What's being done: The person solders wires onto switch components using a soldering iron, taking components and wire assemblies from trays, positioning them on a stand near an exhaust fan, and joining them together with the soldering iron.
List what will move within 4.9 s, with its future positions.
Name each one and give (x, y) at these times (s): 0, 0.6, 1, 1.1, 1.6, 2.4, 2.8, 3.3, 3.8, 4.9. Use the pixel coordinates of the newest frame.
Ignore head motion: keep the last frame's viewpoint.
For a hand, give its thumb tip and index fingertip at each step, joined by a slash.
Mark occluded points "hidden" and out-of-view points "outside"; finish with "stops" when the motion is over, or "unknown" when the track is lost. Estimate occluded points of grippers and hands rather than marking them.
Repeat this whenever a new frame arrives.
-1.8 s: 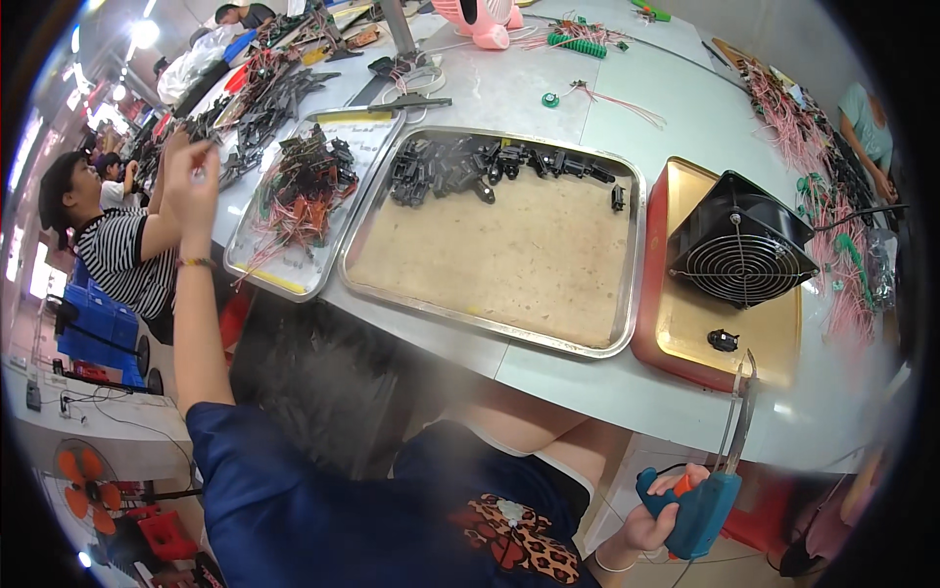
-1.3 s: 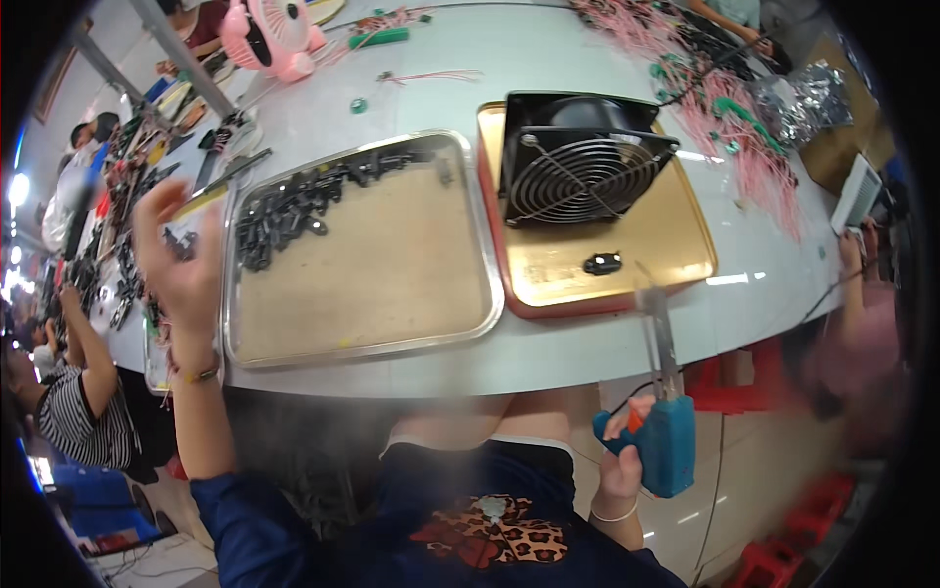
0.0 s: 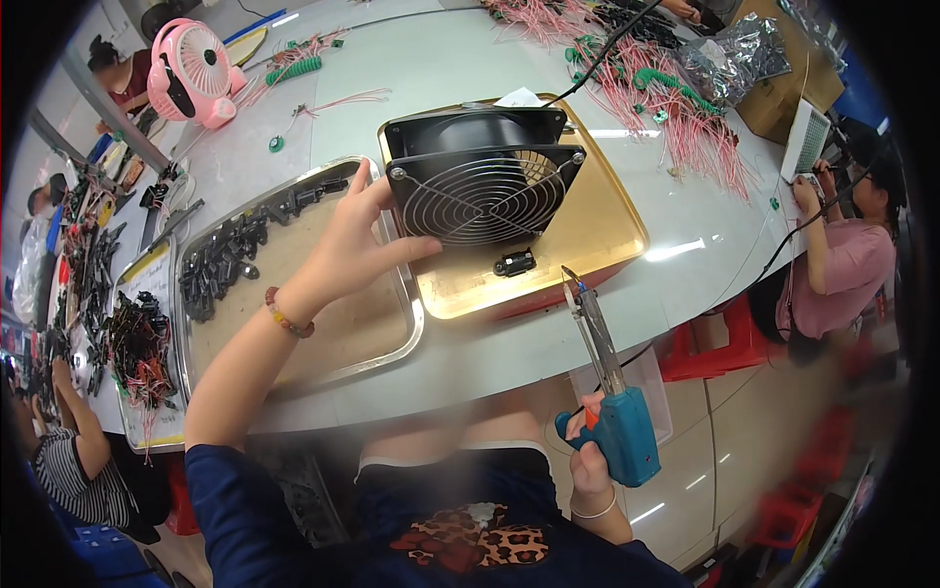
teal soldering gun: (623, 419) (628, 419) (627, 416) (631, 418) (631, 418) (637, 429) (628, 435) (629, 422) (626, 437) (641, 430)
black exhaust fan: (482, 179) (489, 181) stops
wire assembly with green disc: (311, 110) (311, 110) (311, 110) (311, 110) (311, 110) (311, 110) (299, 122) (312, 321) (327, 323) (369, 306)
left hand: (434, 247)/(431, 192) (442, 245)/(438, 188) (446, 240)/(445, 180) (449, 241)/(448, 181) (443, 239)/(444, 177) (271, 131)/(268, 117) (273, 134)/(264, 138) (273, 353)/(260, 350) (344, 353)/(338, 335) (392, 311)/(390, 314)
right hand: (581, 449)/(595, 396) (589, 445)/(592, 399) (588, 444)/(593, 399) (589, 446)/(595, 400) (592, 449)/(596, 400) (599, 451)/(613, 406) (590, 463)/(601, 411) (586, 444)/(597, 398) (582, 459)/(595, 413) (599, 457)/(609, 411)

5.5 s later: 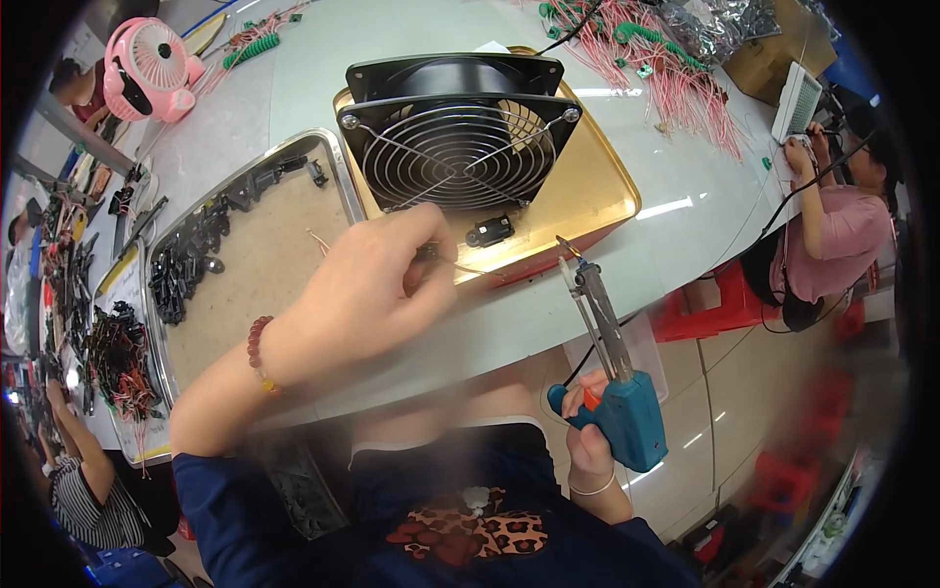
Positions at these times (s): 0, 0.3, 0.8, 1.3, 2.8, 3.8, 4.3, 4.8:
teal soldering gun: (627, 403) (622, 400) (605, 395) (608, 395) (600, 391) stops
wire assembly with green disc: (426, 259) (431, 257) (435, 258) (448, 257) (445, 255) (479, 256) (484, 252) (486, 252)
left hand: (438, 273)/(433, 263) (447, 267)/(438, 261) (458, 253)/(440, 258) (465, 254)/(445, 255) (468, 252)/(452, 252) (458, 240)/(455, 237) (459, 238)/(457, 233) unknown
right hand: (583, 434)/(592, 378) (580, 424)/(580, 387) (554, 421)/(565, 387) (548, 427)/(558, 392) (543, 423)/(555, 406) stops

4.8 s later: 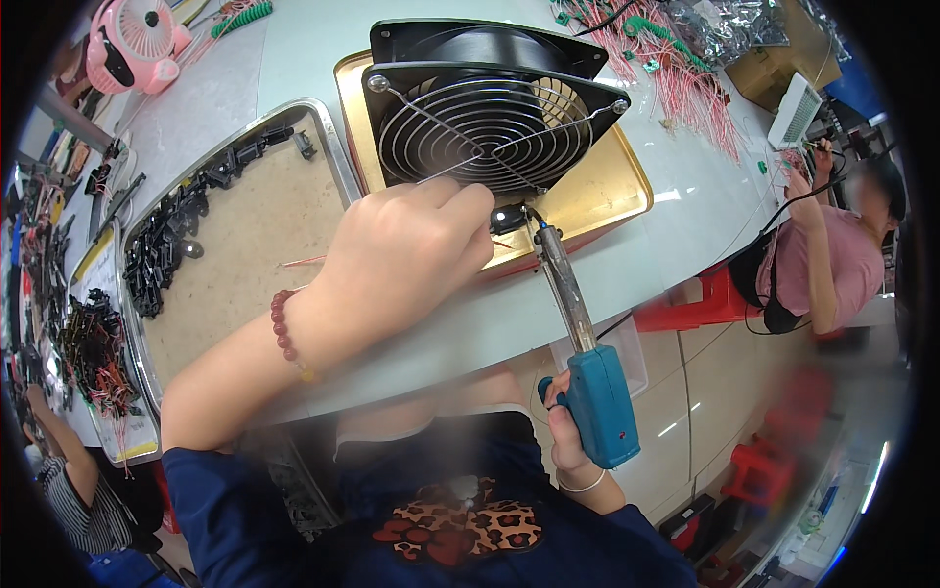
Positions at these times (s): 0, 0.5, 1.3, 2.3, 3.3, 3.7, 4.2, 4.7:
teal soldering gun: (598, 384) (597, 382) (613, 391) (619, 398) (610, 388) (608, 381) stops
wire assembly with green disc: (493, 240) (495, 240) (493, 239) (475, 230) (436, 199) stops
right hand: (539, 413)/(551, 394) (537, 413)/(549, 401) (558, 418)/(564, 374) (567, 417)/(570, 392) (555, 417)/(566, 385) (554, 410)/(560, 390) stops

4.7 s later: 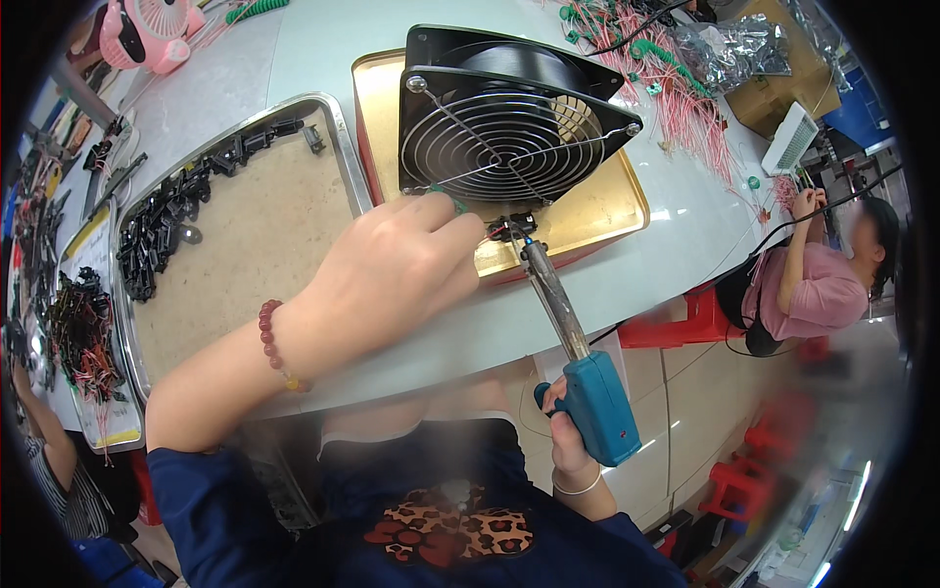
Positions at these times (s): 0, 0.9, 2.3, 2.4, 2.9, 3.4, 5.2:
teal soldering gun: (595, 387) (601, 392) (614, 394) (611, 393) (620, 391) (616, 387) (626, 385)
wire assembly with green disc: (452, 204) (465, 211) (482, 230) (483, 232) (470, 213) stops
right hand: (543, 417)/(547, 400) (548, 419)/(556, 399) (568, 423)/(570, 383) (564, 423)/(568, 382) (575, 423)/(581, 369) (572, 419)/(573, 383) (580, 422)/(583, 372)

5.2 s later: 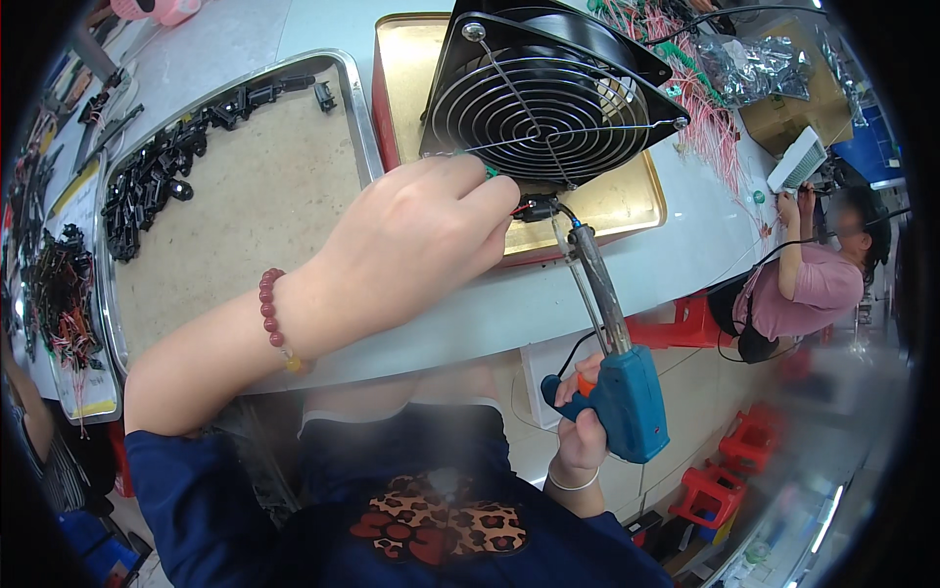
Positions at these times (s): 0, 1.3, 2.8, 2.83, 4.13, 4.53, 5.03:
black switch component: (536, 207) (507, 228) hidden hidden hidden hidden hidden
wire assembly with green disc: (496, 179) (443, 234) hidden hidden hidden hidden hidden
black switch component: hidden hidden (231, 205) (243, 211) (471, 212) (458, 216) (458, 216)
black switch component: (325, 96) (325, 96) (325, 96) (325, 96) (325, 96) (325, 96) (307, 108)
left hand: (493, 218)/(489, 210) (429, 245)/(446, 213) (215, 218)/(225, 209) (223, 225)/(235, 216) (438, 230)/(453, 214) (263, 96)/(269, 71) (313, 122)/(293, 115)
right hand: (580, 416)/(586, 365) (585, 422)/(597, 371) (577, 412)/(589, 357) (574, 412)/(587, 357) (589, 417)/(595, 357) (596, 423)/(592, 368) (598, 423)/(588, 369)

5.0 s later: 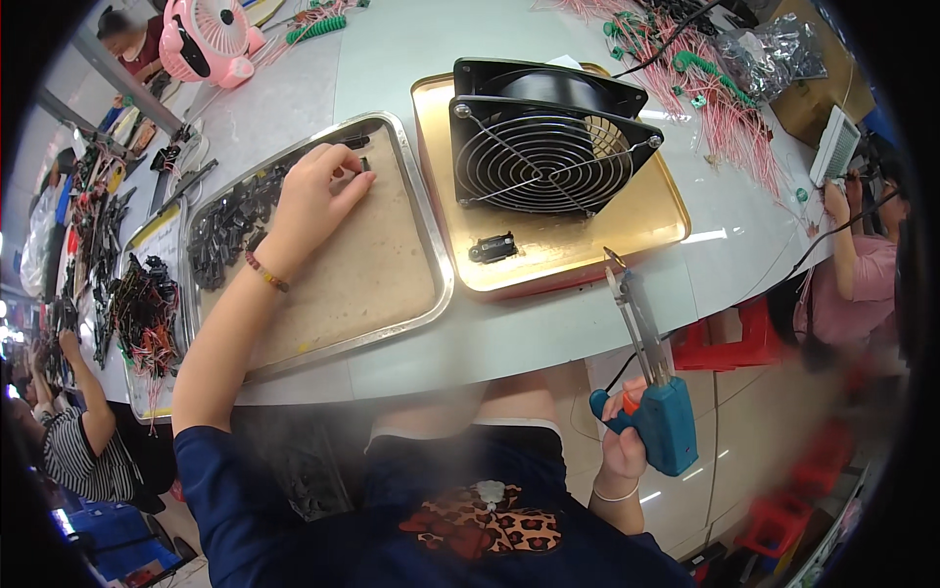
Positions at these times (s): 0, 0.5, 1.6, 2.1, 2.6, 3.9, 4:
teal soldering gun: (664, 410) (674, 410) (723, 397) (718, 404) (719, 402) (712, 387) (712, 388)
black switch component: (363, 166) (516, 238) (545, 238) stops
bunch of pink wires with green discs: (314, 21) (314, 21) (314, 21) (320, 18) (319, 36) (293, 94) (293, 94)
left hand: (370, 177)/(352, 172) (480, 248)/(491, 230) (316, 87)/(307, 76) (324, 44)/(310, 26) (332, 66)/(330, 54) (343, 124)/(328, 114) (341, 123)/(325, 111)
right hand: (635, 435)/(630, 385) (647, 434)/(641, 385) (702, 401)/(716, 368) (697, 408)/(700, 390) (700, 408)/(702, 386) (692, 396)/(695, 361) (691, 398)/(693, 363)

